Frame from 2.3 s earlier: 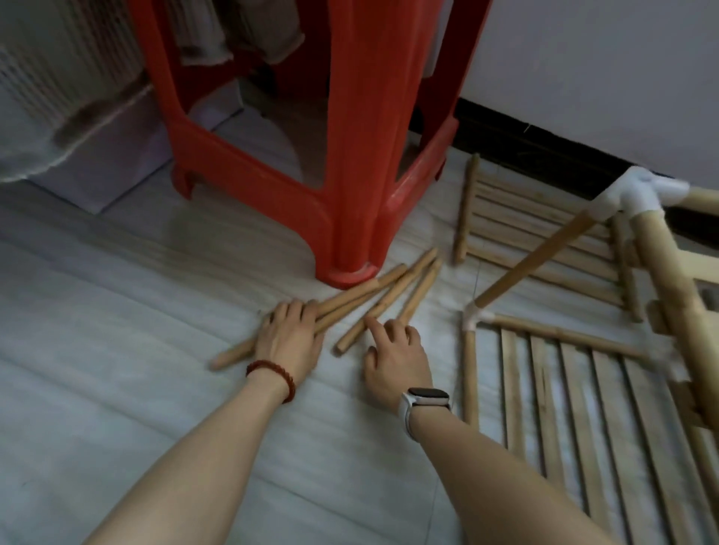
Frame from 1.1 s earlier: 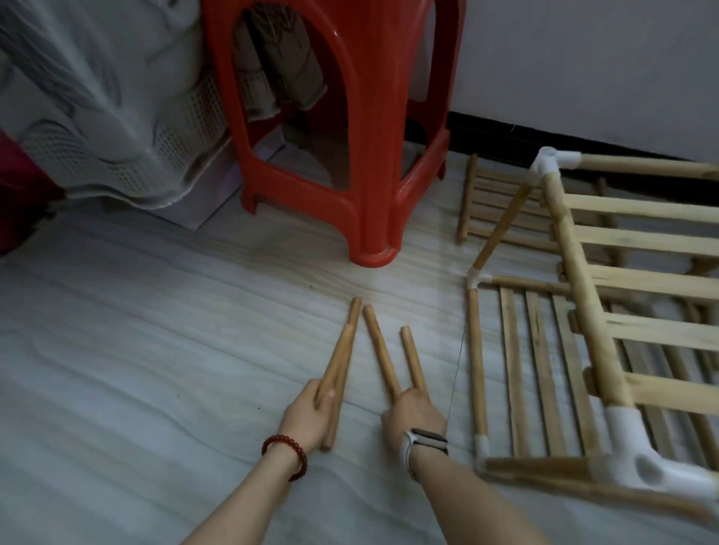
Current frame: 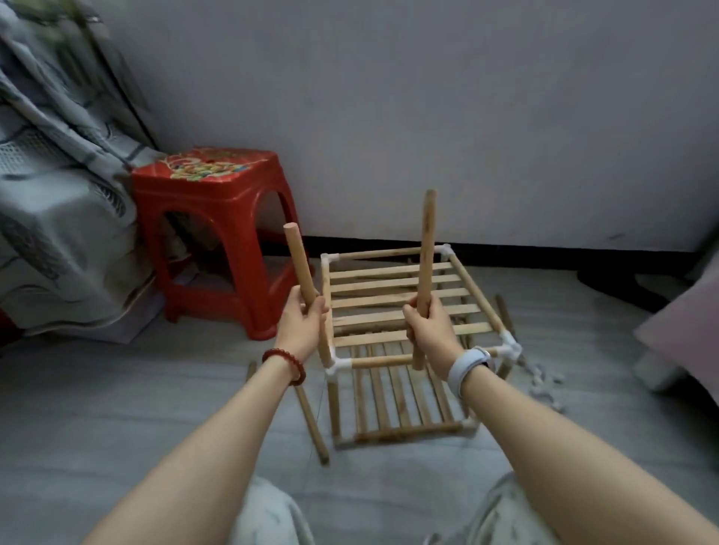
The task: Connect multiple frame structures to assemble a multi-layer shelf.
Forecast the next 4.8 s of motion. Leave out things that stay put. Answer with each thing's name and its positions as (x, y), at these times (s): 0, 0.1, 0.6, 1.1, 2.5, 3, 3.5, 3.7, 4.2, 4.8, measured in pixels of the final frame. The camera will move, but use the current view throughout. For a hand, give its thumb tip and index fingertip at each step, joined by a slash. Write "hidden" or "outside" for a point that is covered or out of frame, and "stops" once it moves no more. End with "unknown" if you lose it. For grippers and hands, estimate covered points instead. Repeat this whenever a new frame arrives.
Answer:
wooden rod: (309, 292) (311, 296) (320, 300) (327, 294) (310, 302) (331, 297) stops
wooden rod: (425, 281) (431, 282) (405, 290) (411, 288) (416, 298) (476, 288) (611, 307) (593, 306) (583, 307) (565, 307)
left hand: (321, 294)/(323, 294) (322, 299)/(324, 299) (331, 309)/(334, 309) (336, 281)/(342, 307) (321, 278)/(322, 304) (345, 331)/(316, 320) (455, 372)/(448, 343) (459, 369)/(449, 344) (459, 369)/(444, 337) (456, 368)/(439, 336)
right hand: (406, 308)/(405, 307) (410, 307)/(410, 306) (392, 310)/(391, 311) (398, 307)/(396, 301) (404, 306)/(398, 303) (461, 297)/(456, 290) (587, 291)/(584, 308) (562, 300)/(563, 314) (551, 305)/(553, 318) (548, 292)/(545, 312)

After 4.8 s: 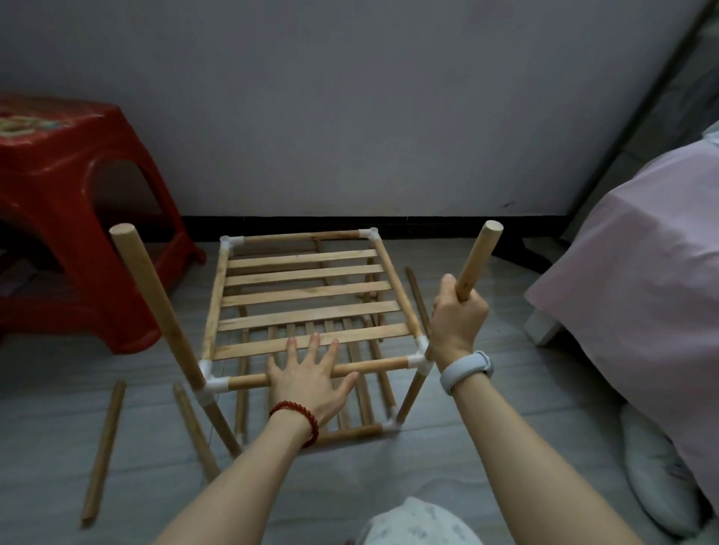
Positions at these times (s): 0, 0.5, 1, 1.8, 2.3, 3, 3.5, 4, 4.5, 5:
slatted wooden shelf frame: (311, 324) (318, 324) (330, 318) (317, 337) (339, 336) (350, 321) (366, 328) stops
wooden rod: (462, 292) (299, 172) stops
wooden rod: (103, 453) (103, 453) (103, 453) (103, 453) (103, 453) (103, 453) (103, 453) (94, 443) (109, 429) (126, 262)
wooden rod: (197, 433) (197, 433) (197, 433) (197, 433) (197, 433) (197, 433) (197, 433) (184, 418) (184, 436) (280, 275)
left hand: (355, 368)/(337, 332) (323, 378)/(322, 342) (183, 376)/(173, 335) (446, 366)/(434, 369) (291, 376)/(287, 355) (378, 381)/(353, 371) (241, 310)/(247, 298) (87, 459)/(68, 459) (124, 441)/(125, 447) (193, 311)/(182, 295)
right hand: (445, 275)/(442, 299) (420, 349)/(424, 359) (257, 379)/(249, 366) (440, 403)/(437, 382) (414, 352)/(459, 341) (377, 370)/(369, 359) (286, 307)/(275, 288) (192, 441)/(200, 435) (181, 446)/(191, 444) (278, 291)/(278, 286)

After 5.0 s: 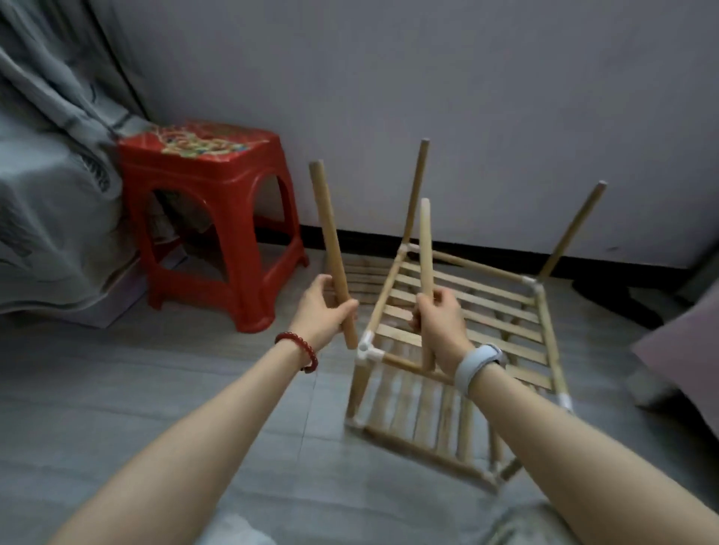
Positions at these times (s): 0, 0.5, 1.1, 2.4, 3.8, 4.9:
slatted wooden shelf frame: (466, 343) (466, 343) (466, 343) (466, 343) (407, 339) (301, 325)
wooden rod: (335, 255) (379, 279) (375, 289) (384, 287) (173, 312) (173, 312)
wooden rod: (427, 283) (483, 305) (453, 309) (456, 330) (582, 350) (424, 297)
left hand: (356, 300)/(348, 287) (382, 318)/(379, 305) (376, 330)/(374, 316) (389, 291)/(389, 313) (466, 396)/(454, 391) (353, 362)/(354, 338)
right hand: (420, 297)/(418, 292) (467, 313)/(471, 306) (445, 322)/(448, 314) (447, 339)/(450, 331) (579, 347)/(583, 340) (418, 312)/(416, 312)

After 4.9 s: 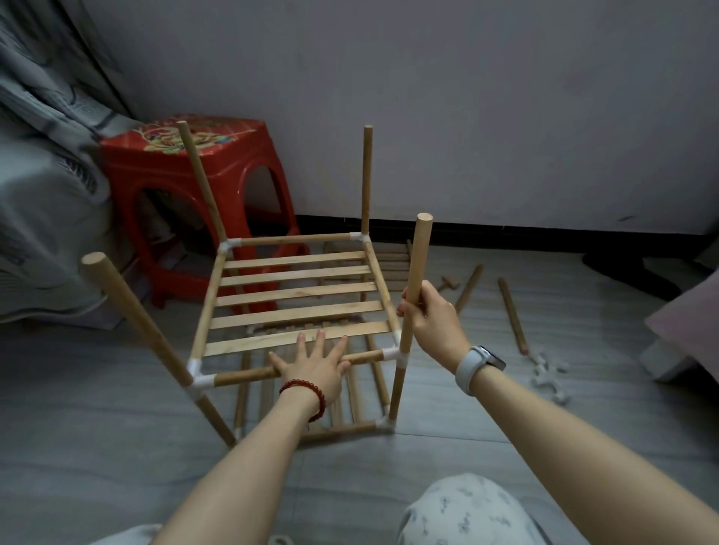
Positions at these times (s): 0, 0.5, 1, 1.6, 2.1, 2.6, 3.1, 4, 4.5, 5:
white plastic corner connector: hidden hidden hidden (550, 367) (524, 381) (498, 436) (485, 276) (455, 187) (443, 189) (434, 196)
left hand: (344, 356)/(345, 331) (347, 355)/(348, 329) (419, 372)/(418, 355) (473, 400)/(469, 379) (462, 419)/(460, 393) (455, 406)/(450, 392) (460, 324)/(451, 328) (439, 210)/(437, 198) (441, 219)/(439, 212) (433, 239)/(439, 224)
right hand: (405, 301)/(402, 301) (410, 307)/(405, 304) (449, 358)/(448, 342) (547, 372)/(558, 357) (525, 379)/(529, 366) (483, 426)/(483, 415) (478, 268)/(482, 257) (453, 192)/(453, 174) (431, 195)/(436, 180) (434, 196)/(425, 182)

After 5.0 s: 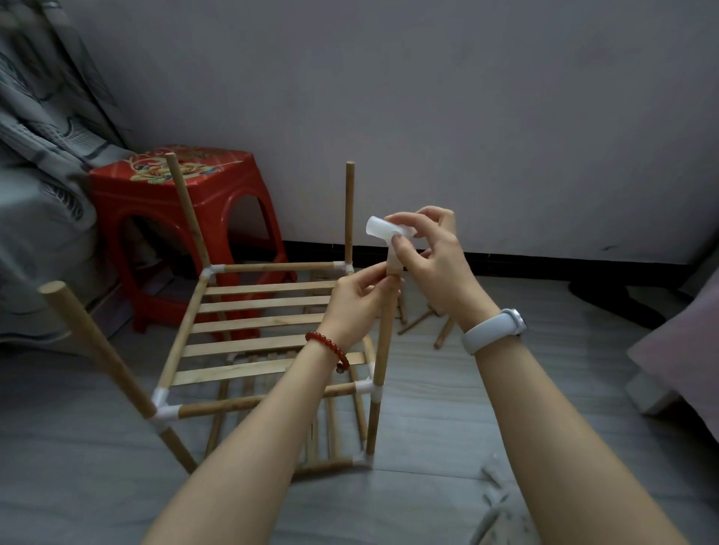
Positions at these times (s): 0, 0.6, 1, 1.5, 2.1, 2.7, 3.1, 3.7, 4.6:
wooden rod: (101, 351) (101, 351) (101, 351) (101, 351) (101, 351) (101, 351) (101, 351) (103, 349) (266, 393)
wooden rod: (386, 318) (387, 322) (383, 318) (395, 321) (415, 382) stops
white plastic corner connector: (492, 473) (492, 473) (492, 473) (492, 473) (492, 473) (472, 448) (423, 412) (170, 354) (203, 282)
left hand: (394, 274)/(401, 260) (390, 294)/(395, 279) (381, 303)/(389, 281) (387, 303)/(391, 286) (374, 393)/(366, 373) (375, 399)/(360, 369) (370, 404)/(367, 364) (110, 319)/(78, 309) (285, 346)/(285, 335)
right hand: (392, 234)/(382, 220) (385, 225)/(389, 207) (391, 220)/(384, 214) (405, 227)/(381, 223) (476, 454)/(475, 438) (468, 466)/(456, 455) (403, 414)/(394, 406) (230, 345)/(212, 329) (285, 273)/(268, 269)

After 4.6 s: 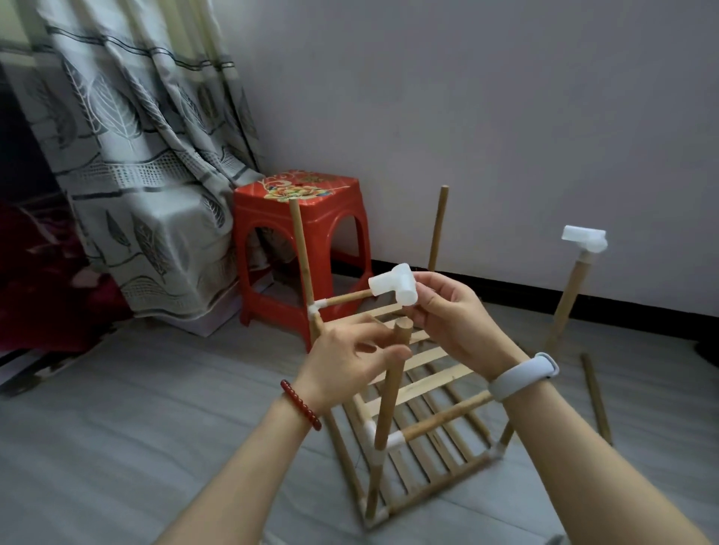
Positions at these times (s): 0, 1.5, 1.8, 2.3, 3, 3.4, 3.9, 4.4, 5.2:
slatted wooden shelf frame: (404, 388) (404, 388) (404, 388) (404, 388) (404, 388) (404, 391) (376, 377) (353, 427) (309, 427)
wooden rod: (391, 384) (285, 371) (279, 374) (282, 386) stops
white plastic corner connector: (586, 240) (586, 240) (586, 240) (586, 240) (556, 280) (555, 282) (471, 283) (280, 321) (143, 262)
white plastic corner connector: (395, 283) (254, 285) (272, 289) (281, 294) (294, 296) (296, 296) (251, 247) (274, 181) (274, 181)
left hand: (411, 347)/(406, 339) (256, 252)/(276, 262) (269, 253)/(289, 270) (273, 256)/(293, 258) (299, 274)/(312, 276) (294, 276)/(305, 273) (234, 231)/(232, 231) (294, 284)/(308, 283) (254, 288)/(230, 253)
right hand: (410, 286)/(394, 281) (279, 349)/(273, 348) (274, 353)/(268, 355) (402, 309)/(388, 309) (527, 276)/(516, 271) (538, 272)/(521, 271) (463, 250)/(460, 250) (379, 273)/(368, 259) (389, 303)/(371, 328)

